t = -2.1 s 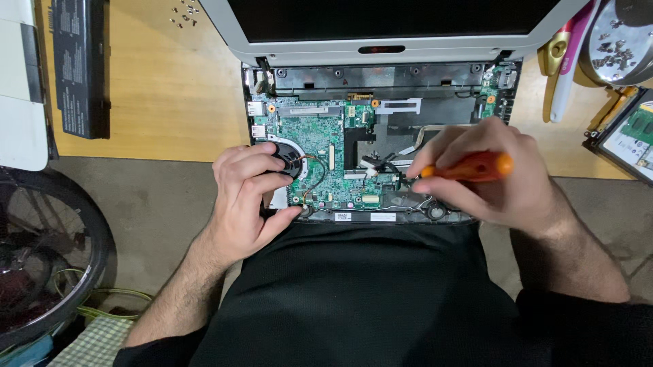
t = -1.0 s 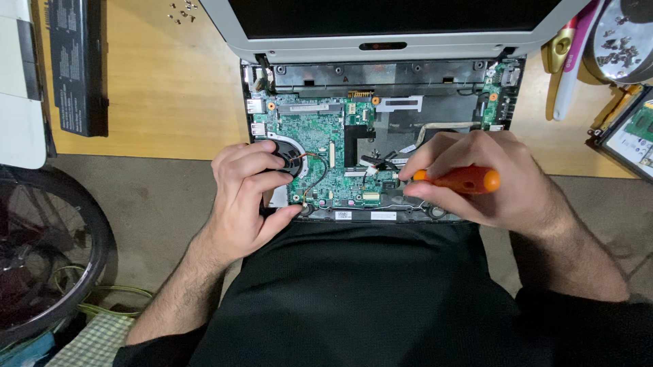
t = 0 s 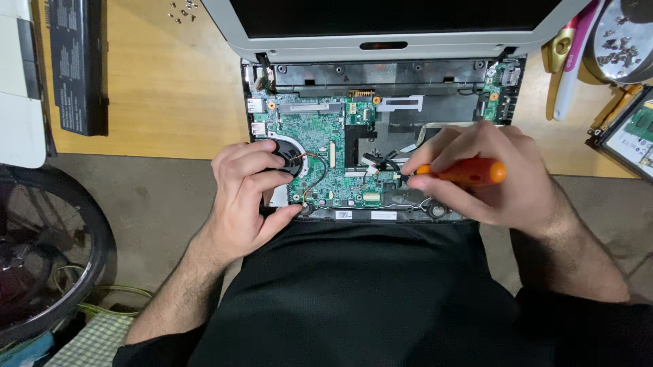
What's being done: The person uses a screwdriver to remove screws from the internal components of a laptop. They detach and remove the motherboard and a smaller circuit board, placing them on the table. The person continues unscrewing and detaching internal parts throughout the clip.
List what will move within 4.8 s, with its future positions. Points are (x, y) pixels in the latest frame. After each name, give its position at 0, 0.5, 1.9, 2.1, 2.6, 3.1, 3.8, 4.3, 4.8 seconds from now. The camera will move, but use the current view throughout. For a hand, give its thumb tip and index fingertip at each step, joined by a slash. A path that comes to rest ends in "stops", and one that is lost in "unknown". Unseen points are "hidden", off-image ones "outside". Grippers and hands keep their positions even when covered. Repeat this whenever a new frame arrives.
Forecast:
orange-red screwdriver: (454, 172) (459, 134) (449, 135) (468, 133) (455, 195) (504, 191) (504, 213) (509, 180) (516, 176)
green motherboard: (321, 151) (321, 151) (321, 151) (321, 151) (329, 156) (342, 152) (320, 209) (159, 162) outside
left hand: (300, 205)/(286, 178) (299, 205)/(286, 179) (300, 206)/(286, 178) (299, 214)/(287, 178) (307, 219)/(292, 181) (327, 223)/(307, 185) (294, 279)/(278, 241) (176, 228)/(147, 201) (64, 122)/(13, 105)
right hand: (418, 190)/(439, 165) (418, 157)/(466, 114) (414, 154)/(445, 116) (443, 149)/(431, 125) (401, 211)/(436, 187) (434, 199)/(477, 186) (442, 243)/(479, 217) (451, 198)/(495, 187) (519, 166)/(524, 167)

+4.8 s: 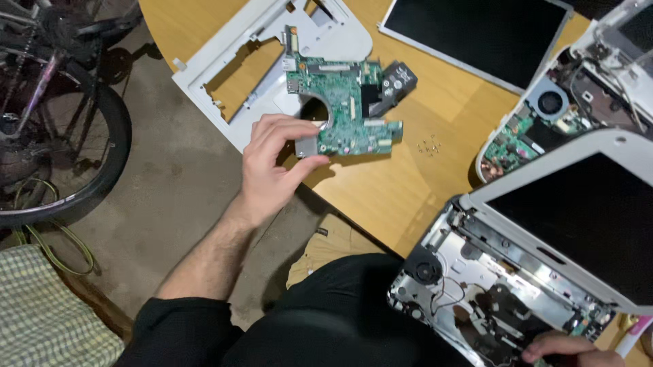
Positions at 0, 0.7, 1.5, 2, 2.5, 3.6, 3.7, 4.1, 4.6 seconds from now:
green motherboard: (343, 106) (319, 52) (450, 158) stops
left hand: (331, 159)/(315, 134) (317, 101)/(298, 88) (446, 232)/(455, 214) (432, 222)/(443, 200) (429, 233)/(440, 208) outside/(522, 339) outside/(520, 339) (520, 339)/(525, 330) (528, 336)/(521, 333)
right hand: outside outside outside outside outside outside outside outside (536, 365)/outside

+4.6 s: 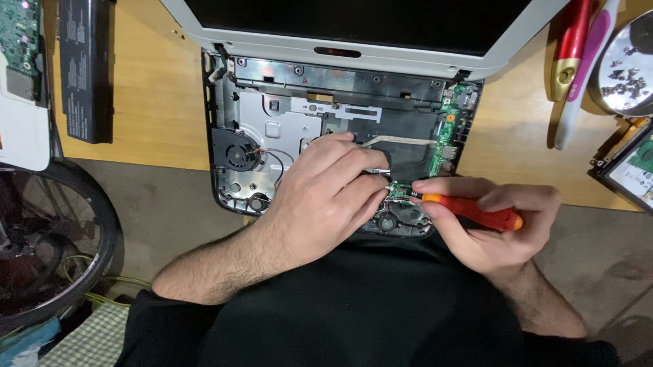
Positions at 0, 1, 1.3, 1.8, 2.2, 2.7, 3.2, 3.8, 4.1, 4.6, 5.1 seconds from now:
left hand: (387, 185)/(380, 185) (386, 184)/(377, 186) (386, 182)/(378, 185) (385, 184)/(377, 185) (384, 187)/(377, 184) (383, 182)/(382, 179) (383, 185)/(386, 173) (383, 187)/(379, 182) (383, 191)/(375, 188) (382, 191)/(372, 193) (385, 193)/(377, 188)
right hand: (421, 208)/(492, 204) (422, 215)/(490, 207) (419, 214)/(485, 209) (423, 215)/(490, 210) (426, 211)/(492, 208) (424, 210)/(494, 205) (434, 200)/(506, 200) (429, 206)/(501, 205) (430, 211)/(494, 203) (430, 215)/(495, 208) (433, 209)/(503, 205)

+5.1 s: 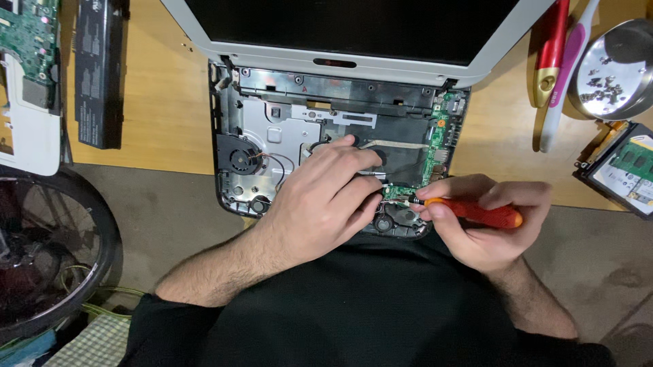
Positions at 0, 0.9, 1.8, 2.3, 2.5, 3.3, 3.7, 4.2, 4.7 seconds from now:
orange-red screwdriver: (464, 210) (462, 219) (427, 261) (424, 259) (420, 256) (417, 253) (421, 256) (426, 260) (474, 231)
left hand: (381, 191)/(373, 187) (385, 191)/(380, 191) (384, 194)/(389, 184) (384, 191)/(387, 184) (384, 192)/(388, 183) (382, 192)/(390, 182) (381, 188)/(389, 183) (386, 198)/(383, 200) (396, 197)/(390, 195)
right hand: (426, 207)/(492, 201) (421, 216)/(481, 213) (405, 245)/(415, 242) (403, 241)/(411, 243) (399, 239)/(408, 245) (401, 237)/(405, 246) (404, 239)/(412, 249) (406, 244)/(416, 249) (432, 229)/(480, 221)

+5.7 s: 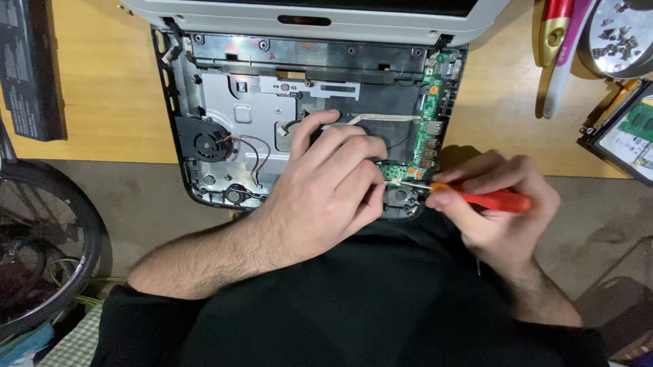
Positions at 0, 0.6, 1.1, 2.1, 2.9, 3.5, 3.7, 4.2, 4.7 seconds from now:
orange-red screwdriver: (469, 196) (486, 224) (433, 234) (422, 241) (421, 239) (437, 240) (443, 234) (433, 205) (430, 209)
left hand: (384, 171)/(369, 182) (381, 206)/(361, 205) (376, 186)/(369, 180) (376, 159)/(377, 163) (385, 160)/(380, 159) (371, 192)/(374, 189) (364, 200)/(371, 190) (370, 226)/(367, 193) (370, 226)/(367, 193)
right hand: (427, 197)/(470, 192) (463, 222)/(490, 212) (399, 219)/(422, 226) (390, 222)/(419, 232) (394, 217)/(424, 234) (409, 226)/(442, 236) (406, 229)/(462, 234) (398, 201)/(466, 202) (399, 205)/(446, 204)

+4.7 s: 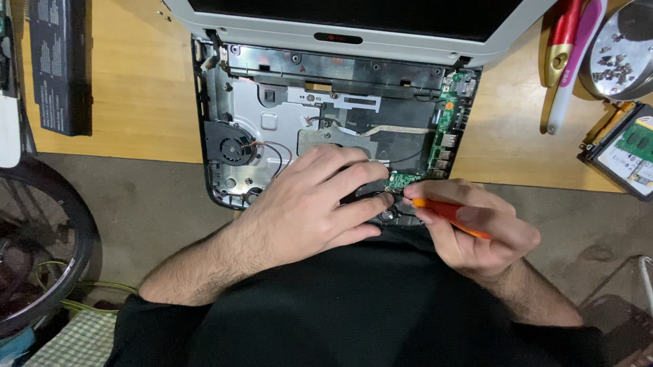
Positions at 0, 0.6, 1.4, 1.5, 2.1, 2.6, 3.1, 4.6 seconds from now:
orange-red screwdriver: (445, 213) (443, 215) (420, 226) (419, 221) (428, 212) (428, 208) (431, 202) (457, 189)
left hand: (385, 229)/(384, 198) (383, 230)/(380, 199) (377, 239)/(380, 200) (379, 239)/(381, 202) (378, 242)/(382, 202) (380, 239)/(379, 201) (379, 239)/(382, 197) (387, 223)/(375, 198)
right hand: (414, 209)/(461, 209) (414, 212)/(469, 218) (412, 259)/(413, 220) (423, 240)/(405, 211) (439, 226)/(431, 204) (459, 237)/(435, 189) (447, 217)/(429, 189) (488, 201)/(457, 172)

